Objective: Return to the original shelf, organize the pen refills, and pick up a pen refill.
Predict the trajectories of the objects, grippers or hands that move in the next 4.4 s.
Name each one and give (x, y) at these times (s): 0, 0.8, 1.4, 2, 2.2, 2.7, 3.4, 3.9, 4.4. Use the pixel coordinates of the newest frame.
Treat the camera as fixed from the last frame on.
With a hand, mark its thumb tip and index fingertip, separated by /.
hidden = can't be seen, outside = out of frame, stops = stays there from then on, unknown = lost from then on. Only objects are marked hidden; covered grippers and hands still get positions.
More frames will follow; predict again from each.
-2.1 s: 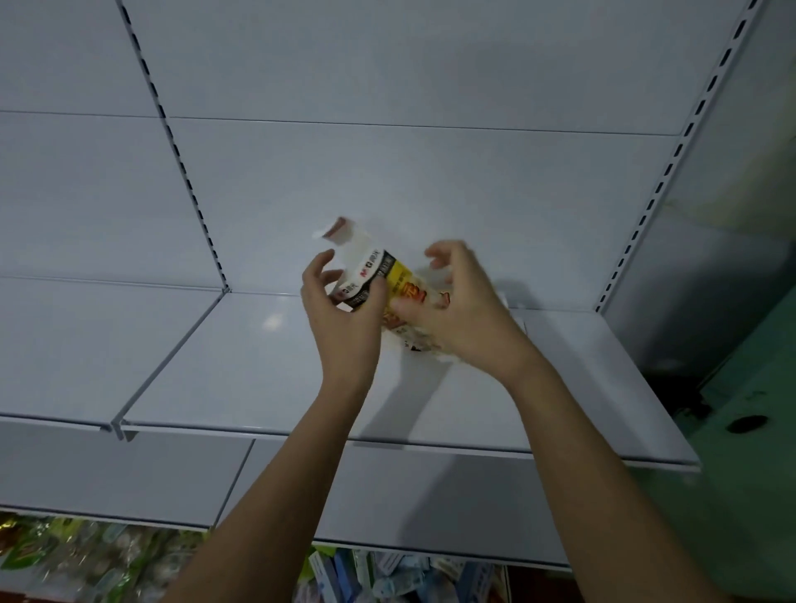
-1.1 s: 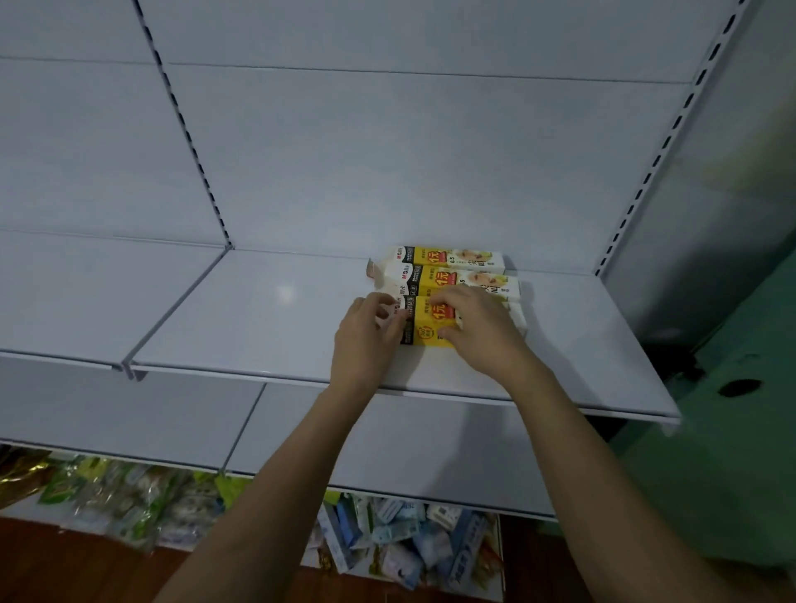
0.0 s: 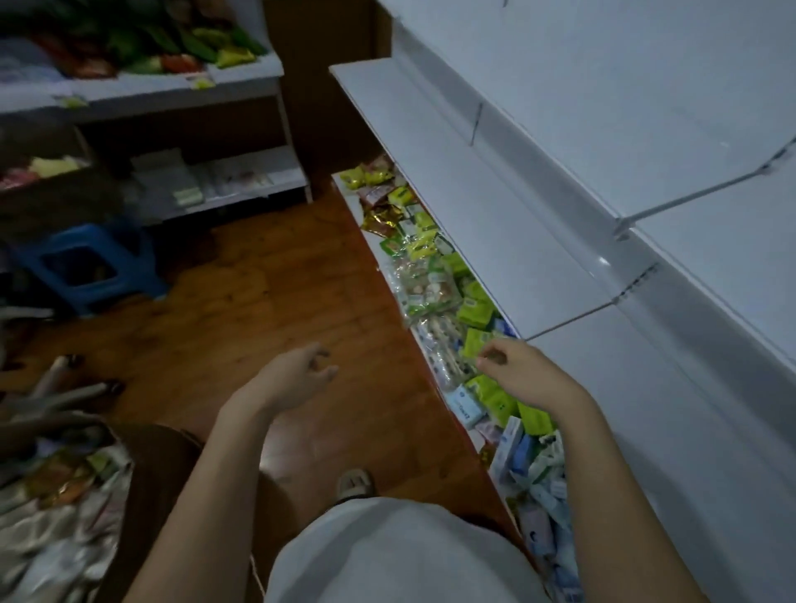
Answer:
left hand: (339, 363)/(330, 350) (256, 174)/(252, 174) (234, 95)/(232, 99) outside outside outside outside outside outside
right hand: (474, 357)/(474, 361) (334, 152)/(336, 160) (299, 91)/(304, 99) outside outside outside outside outside outside

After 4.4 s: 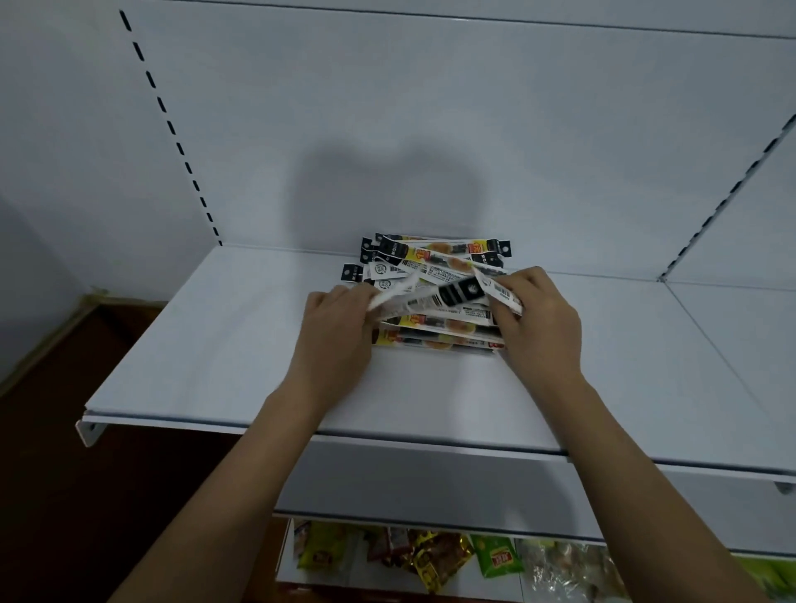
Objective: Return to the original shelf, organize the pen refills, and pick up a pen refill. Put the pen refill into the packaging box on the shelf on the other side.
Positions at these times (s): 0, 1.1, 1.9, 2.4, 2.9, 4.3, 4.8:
bunch of packaged pen refills: (396, 301) (363, 280) (628, 477) outside outside outside outside
bunch of packaged pen refills: (504, 295) (505, 290) outside hidden hidden outside outside
left hand: (368, 302)/(373, 305) (374, 283)/(391, 280) (664, 475)/(681, 514) outside outside outside outside
right hand: (495, 299)/(489, 286) (473, 264)/(463, 300) outside unknown

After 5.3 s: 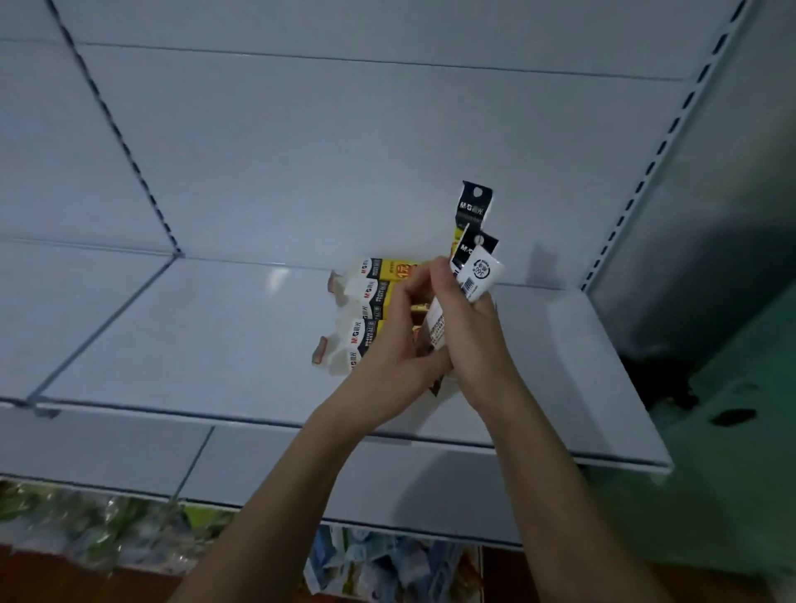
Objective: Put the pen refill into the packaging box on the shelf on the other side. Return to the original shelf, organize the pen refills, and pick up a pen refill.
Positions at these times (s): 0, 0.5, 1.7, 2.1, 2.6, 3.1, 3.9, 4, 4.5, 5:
yellow and white refill box: (386, 342) (386, 342) (387, 313) (386, 306) (414, 318) (425, 361) hidden hidden hidden hidden
bunch of packaged pen refills: (454, 301) (285, 294) (307, 177) (356, 260) hidden hidden hidden hidden hidden hidden
bunch of packaged pen refills: (458, 280) (285, 294) (307, 177) hidden hidden hidden hidden hidden hidden hidden
left hand: (454, 347)/(447, 282) (308, 300)/(310, 326) (338, 151)/(354, 209) (351, 196)/(295, 139) (354, 298)/(353, 302) (248, 368)/(248, 355) outside outside outside outside
right hand: (432, 261)/(409, 281) (350, 294)/(356, 267) (358, 314)/(367, 255) (360, 304)/(374, 246) (363, 332)/(363, 278) (346, 333)/(343, 301) outside outside outside outside

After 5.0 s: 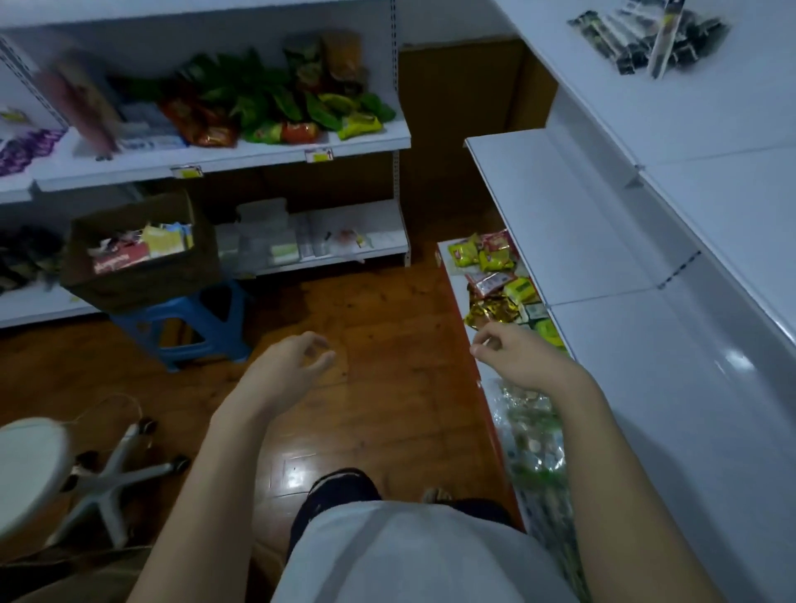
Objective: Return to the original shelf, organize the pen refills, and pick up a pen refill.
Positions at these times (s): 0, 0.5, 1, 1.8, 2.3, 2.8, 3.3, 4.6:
bunch of black and yellow pen refill packets: hidden hidden hidden outside (664, 26) (644, 15) (621, 11) outside
left hand: (334, 352)/(329, 342) (316, 215)/(315, 213) (371, 128)/(373, 131) (602, 3)/(608, 4) (602, 17)/(613, 27) outside outside outside
right hand: (469, 342)/(469, 344) (408, 210)/(412, 215) (445, 127)/(447, 134) (626, 9)/(633, 9) (659, 31)/(676, 35) (629, 22)/(645, 24) (605, 19)/(622, 14) outside/(670, 13)

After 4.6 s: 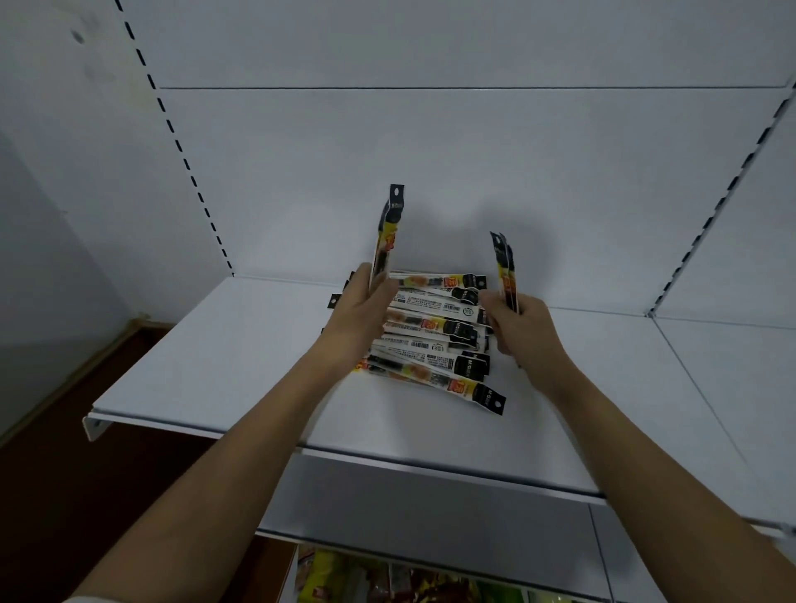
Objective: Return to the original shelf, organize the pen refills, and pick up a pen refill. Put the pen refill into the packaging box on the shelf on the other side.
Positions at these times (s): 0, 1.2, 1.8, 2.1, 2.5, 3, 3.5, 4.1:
bunch of black and yellow pen refill packets: (383, 255) outside hidden hidden hidden hidden hidden outside
left hand: (393, 281)/(394, 288) outside unknown

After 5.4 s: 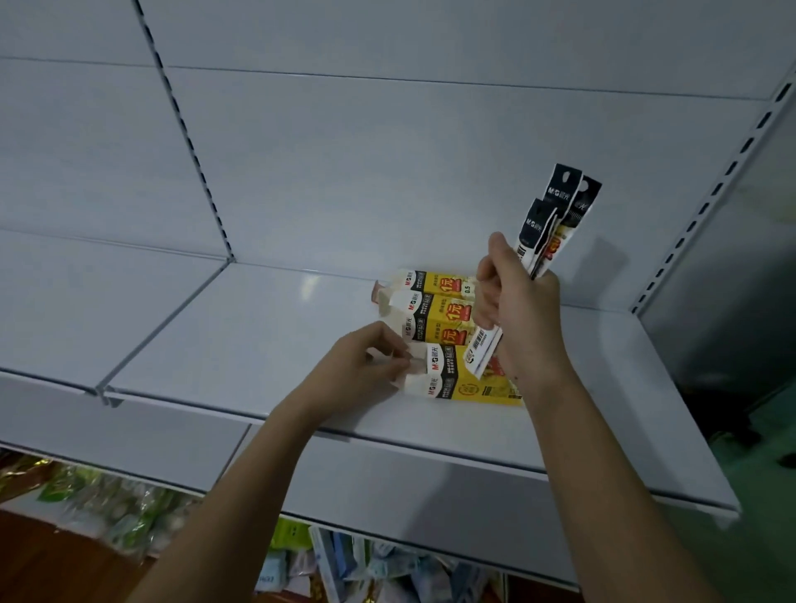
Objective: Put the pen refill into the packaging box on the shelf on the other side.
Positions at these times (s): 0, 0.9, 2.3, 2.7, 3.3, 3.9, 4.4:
yellow and white refill box: (479, 375) (461, 314) (463, 339) (463, 343) (456, 336) (437, 345) (456, 361)
bunch of black and yellow pen refill packets: (519, 281) (488, 271) (562, 158) (492, 212) (463, 268) hidden hidden
bunch of black and yellow pen refill packets: (541, 264) (488, 271) (570, 151) (495, 208) hidden hidden hidden
left hand: (407, 361)/(404, 357) (377, 240)/(357, 226) (494, 320)/(459, 260) (495, 316)/(458, 256) (480, 303)/(440, 255) (387, 315)/(370, 313) (368, 349)/(358, 331)
right hand: (489, 240)/(485, 279) (438, 304)/(462, 274) (517, 121)/(517, 179) (446, 211)/(461, 236) (454, 218)/(452, 234) (414, 359)/(416, 310) (433, 352)/(428, 319)

